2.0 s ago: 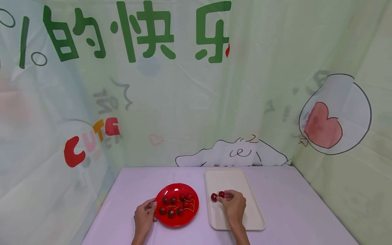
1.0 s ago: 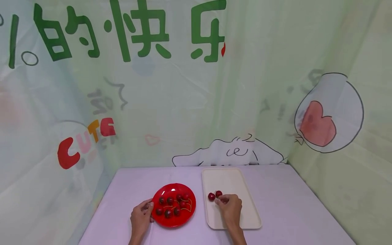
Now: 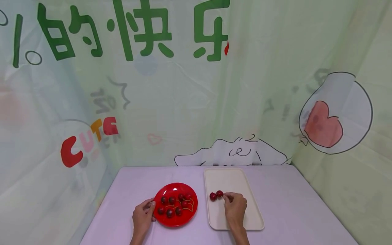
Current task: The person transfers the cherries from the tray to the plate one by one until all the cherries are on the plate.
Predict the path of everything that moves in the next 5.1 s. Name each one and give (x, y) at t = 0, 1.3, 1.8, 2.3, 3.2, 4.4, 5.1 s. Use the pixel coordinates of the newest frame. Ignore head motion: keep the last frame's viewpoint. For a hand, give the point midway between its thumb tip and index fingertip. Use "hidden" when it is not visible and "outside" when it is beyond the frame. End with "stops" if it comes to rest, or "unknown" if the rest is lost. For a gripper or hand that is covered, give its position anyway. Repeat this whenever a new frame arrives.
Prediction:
dark red cherry: (220, 194) (217, 189) (213, 189) (207, 189) (193, 189) (176, 191) (175, 193)
right hand: (233, 194) (234, 190) (231, 189) (225, 189) (209, 188) (189, 188) (186, 191)

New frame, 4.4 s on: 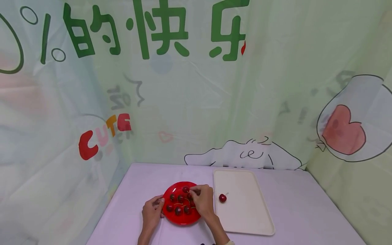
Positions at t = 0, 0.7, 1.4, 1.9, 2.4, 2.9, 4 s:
right hand: (199, 188) (196, 191) (193, 195) (193, 194) (209, 187) (229, 185) (237, 194)

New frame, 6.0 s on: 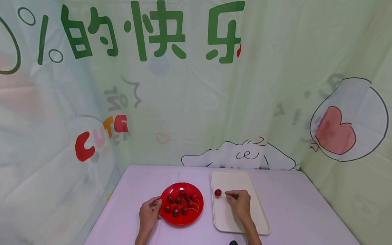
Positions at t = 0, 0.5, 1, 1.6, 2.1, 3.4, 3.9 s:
dark red cherry: (218, 193) (215, 191) (211, 190) (203, 189) (196, 189) (177, 190) (173, 192)
right hand: (236, 194) (233, 193) (228, 191) (220, 190) (213, 189) (194, 187) (190, 188)

